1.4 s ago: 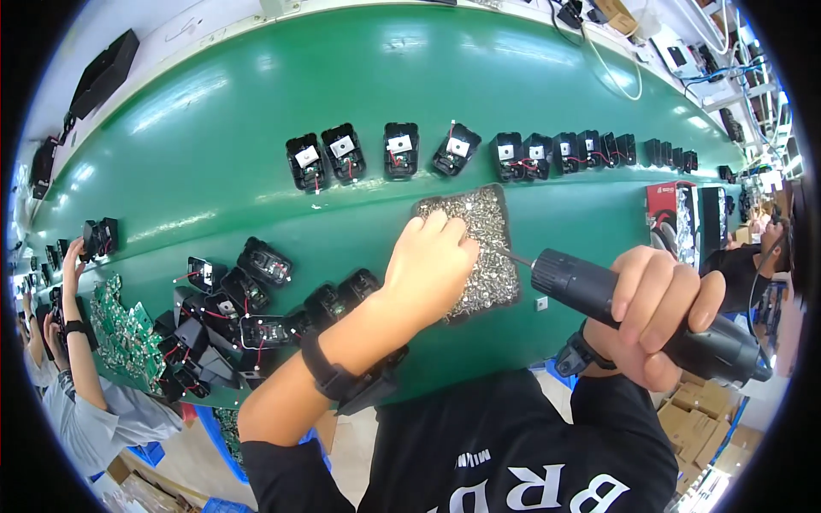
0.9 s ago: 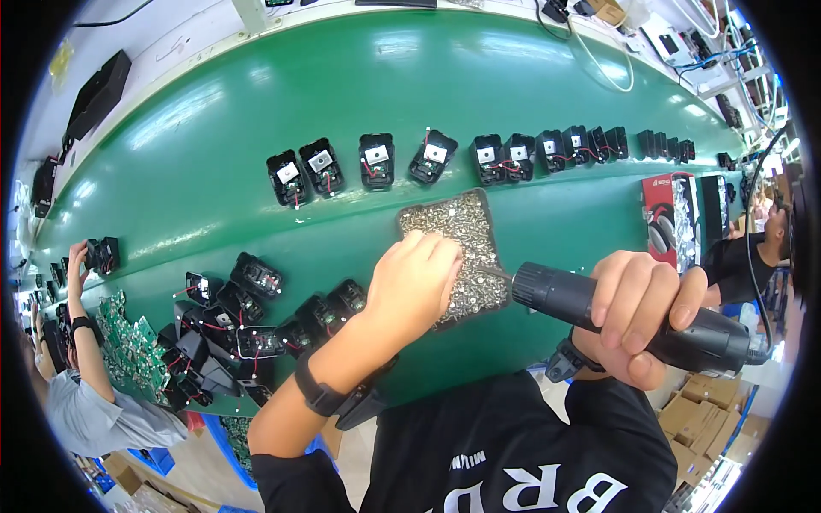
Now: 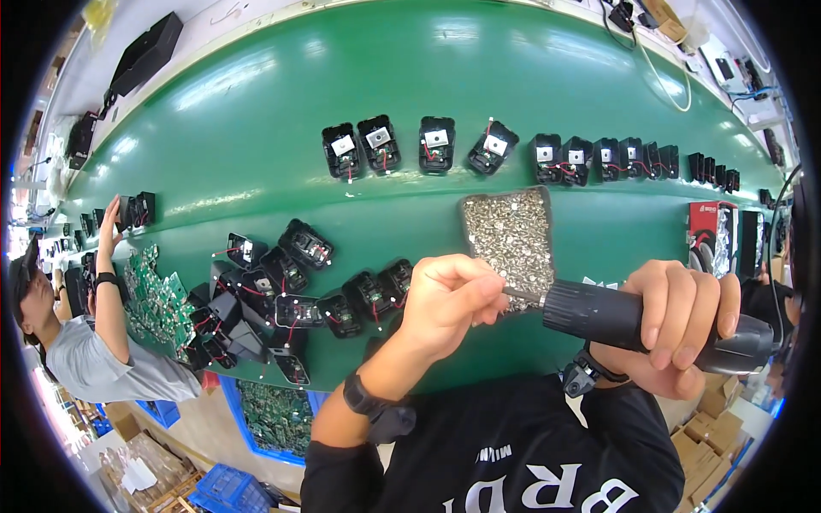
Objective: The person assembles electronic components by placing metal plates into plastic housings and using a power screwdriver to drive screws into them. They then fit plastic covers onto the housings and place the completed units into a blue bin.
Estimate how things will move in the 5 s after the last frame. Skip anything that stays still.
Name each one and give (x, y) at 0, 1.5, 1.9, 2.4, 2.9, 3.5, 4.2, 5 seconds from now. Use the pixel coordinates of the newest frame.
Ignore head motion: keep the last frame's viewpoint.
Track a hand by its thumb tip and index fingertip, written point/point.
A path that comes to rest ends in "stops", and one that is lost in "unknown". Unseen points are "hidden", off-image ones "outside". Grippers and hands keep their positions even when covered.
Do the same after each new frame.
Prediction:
black power screwdriver: (654, 324) (415, 55) (408, 62) (509, 99) (714, 317) (662, 310) (649, 291) (615, 305)
black plastic housing with metal plate: (436, 145) (356, 129) (348, 126) (349, 128) (402, 130) stops
left hand: (488, 282)/(492, 285) (372, 159)/(365, 111) (367, 159)/(359, 116) (369, 167)/(365, 104) (524, 287)/(525, 278) (430, 263)/(442, 257) (446, 258)/(465, 263) (400, 258)/(429, 260)
right hand: (682, 377)/(731, 321) (393, 91)/(382, 26) (357, 114)/(365, 61) (438, 136)/(471, 64) (728, 388)/(780, 320) (682, 372)/(734, 306) (668, 359)/(727, 285) (619, 384)/(700, 320)

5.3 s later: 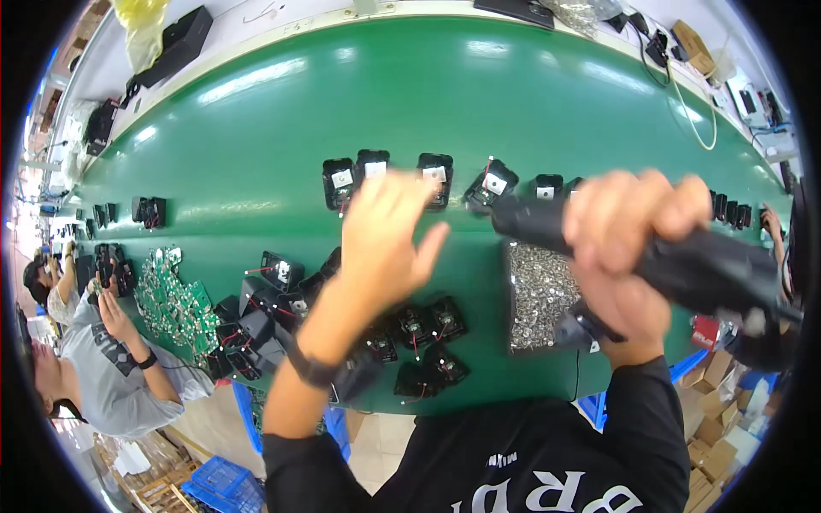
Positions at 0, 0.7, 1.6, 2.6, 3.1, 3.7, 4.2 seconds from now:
black power screwdriver: (635, 250) (532, 140) (588, 197) (622, 245) (546, 143) (502, 125) (466, 143)
black plastic housing with metal plate: (435, 180) (432, 180) (423, 173) (423, 173) (420, 176) (410, 180) (404, 184)
left hand: (437, 230)/(435, 184) (439, 204)/(434, 158) (439, 209)/(440, 181) (443, 213)/(436, 204) (422, 201)/(414, 144) (413, 202)/(406, 157) (408, 202)/(399, 172)
right hand: (618, 317)/(674, 223) (468, 165)/(481, 106) (573, 248)/(608, 153) (588, 300)/(628, 195) (487, 175)/(495, 97) (445, 156)/(448, 89) (400, 177)/(399, 141)

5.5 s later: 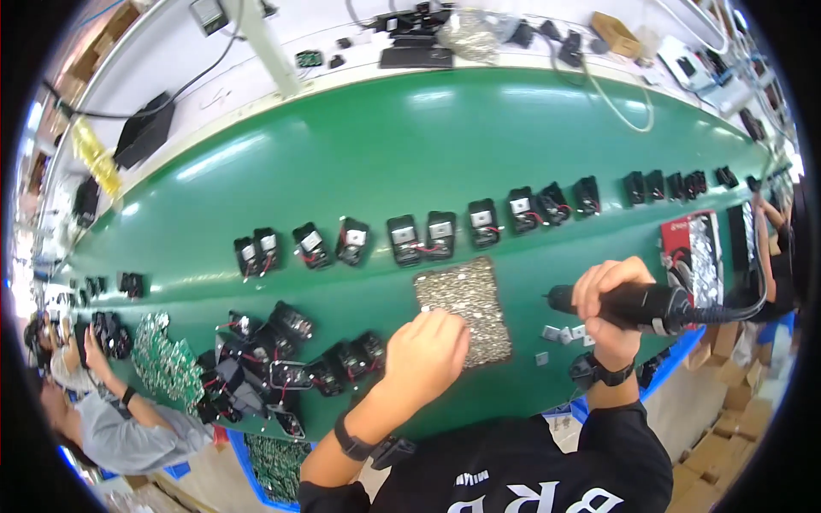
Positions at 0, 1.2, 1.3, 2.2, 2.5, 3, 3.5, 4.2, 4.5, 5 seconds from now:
black power screwdriver: (620, 305) (625, 367) (625, 366) (608, 352) (567, 329) (380, 179) (364, 157) (365, 199) (449, 191) (529, 259)
black plastic housing with metal plate: (351, 241) (351, 241) (351, 241) (351, 241) (351, 241) (345, 229) (346, 228) (336, 232) (318, 228) (292, 232)
left hand: (461, 331)/(461, 328) (465, 327)/(477, 332) (466, 328)/(477, 333) (462, 320)/(481, 330) (345, 274)/(353, 226) (358, 253)/(340, 206) (363, 253)/(341, 210) (359, 246)/(342, 222) (335, 247)/(315, 213) (485, 300)/(481, 294)
right hand: (583, 323)/(607, 282) (616, 410)/(661, 377) (617, 409)/(661, 374) (604, 396)/(653, 352) (561, 392)/(630, 346) (341, 221)/(341, 159) (325, 204)/(322, 152) (326, 227)/(315, 200) (416, 227)/(431, 159) unknown

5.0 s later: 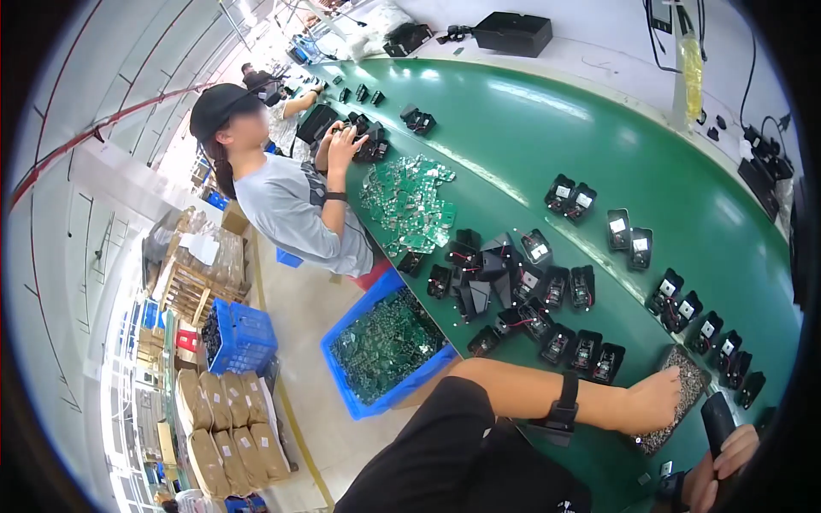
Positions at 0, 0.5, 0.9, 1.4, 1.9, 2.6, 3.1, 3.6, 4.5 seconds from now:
black power screwdriver: (739, 425) (710, 487) (690, 504) (697, 491) (701, 465) (708, 474) (727, 462) (737, 286) (720, 253)
black plastic housing with metal plate: (666, 291) (666, 291) (666, 291) (666, 291) (666, 291) (666, 291) (666, 291) (645, 282) (645, 275)
left hand: (650, 421)/(652, 415) (672, 424)/(676, 420) (643, 400)/(648, 415) (643, 390)/(643, 412) (665, 359)/(677, 371) (661, 355)/(672, 379) (665, 358)/(667, 390) (635, 301)/(658, 256) (638, 293)/(647, 264)

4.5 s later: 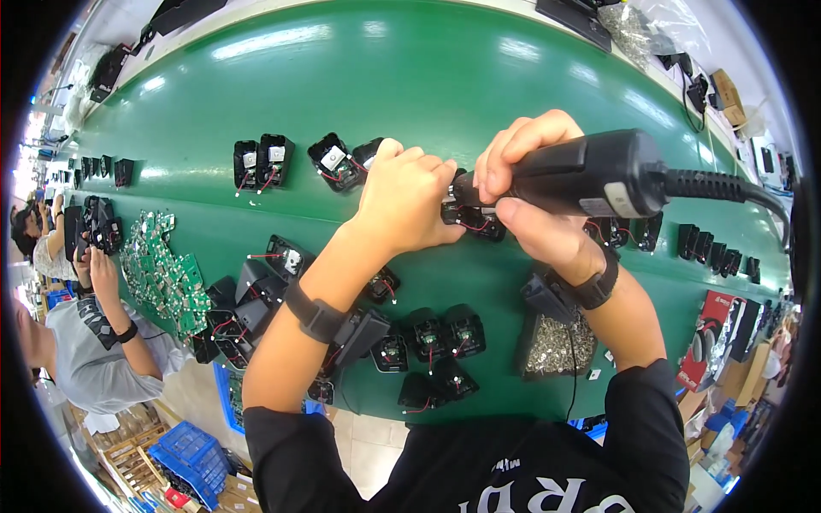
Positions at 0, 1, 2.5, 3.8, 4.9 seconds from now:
black power screwdriver: (571, 176) (381, 243) (672, 440) (644, 283) (599, 261)
black plastic housing with metal plate: (452, 201) hidden (469, 233) (468, 220) (491, 240)
left hand: (453, 221)/(448, 184) (436, 204)/(440, 180) (530, 345)/(517, 352) (464, 283)/(488, 230) (475, 253)/(483, 205)
right hand: (501, 204)/(518, 145) (390, 258)/(391, 223) (646, 464)/(684, 454) (575, 301)/(614, 251) (536, 269)/(565, 226)

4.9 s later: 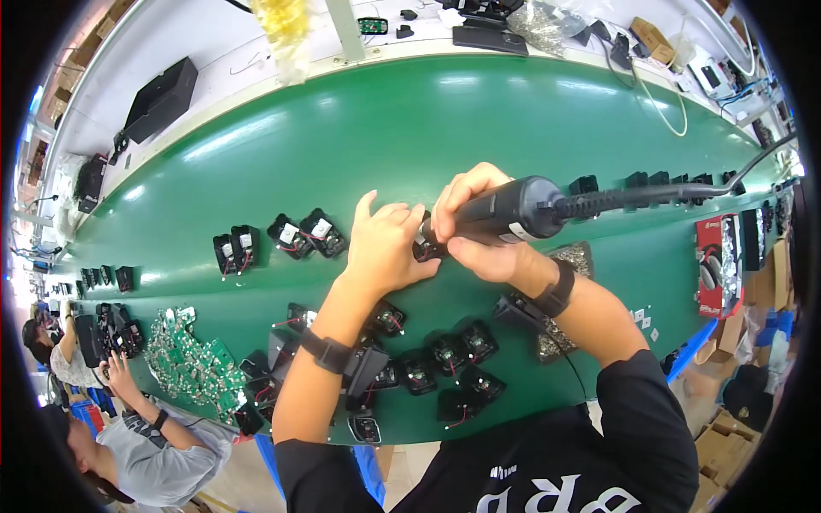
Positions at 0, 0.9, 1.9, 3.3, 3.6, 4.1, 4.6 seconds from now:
black power screwdriver: (500, 214) (523, 157) (645, 339) (703, 320) (698, 322) stops
black plastic housing with metal plate: (427, 239) (422, 228) (408, 232) (355, 245) stops
left hand: (432, 258)/(423, 216) (430, 251)/(416, 200) (411, 229)/(395, 206) (629, 318)/(638, 294) (616, 313)/(618, 305) (601, 314)/(605, 308) (590, 309)/(595, 303)
right hand: (448, 240)/(458, 199) (492, 177)/(491, 130) (648, 367)/(673, 322) (717, 338)/(728, 314) (714, 338)/(724, 312) (707, 344)/(720, 316) (703, 343)/(718, 314)

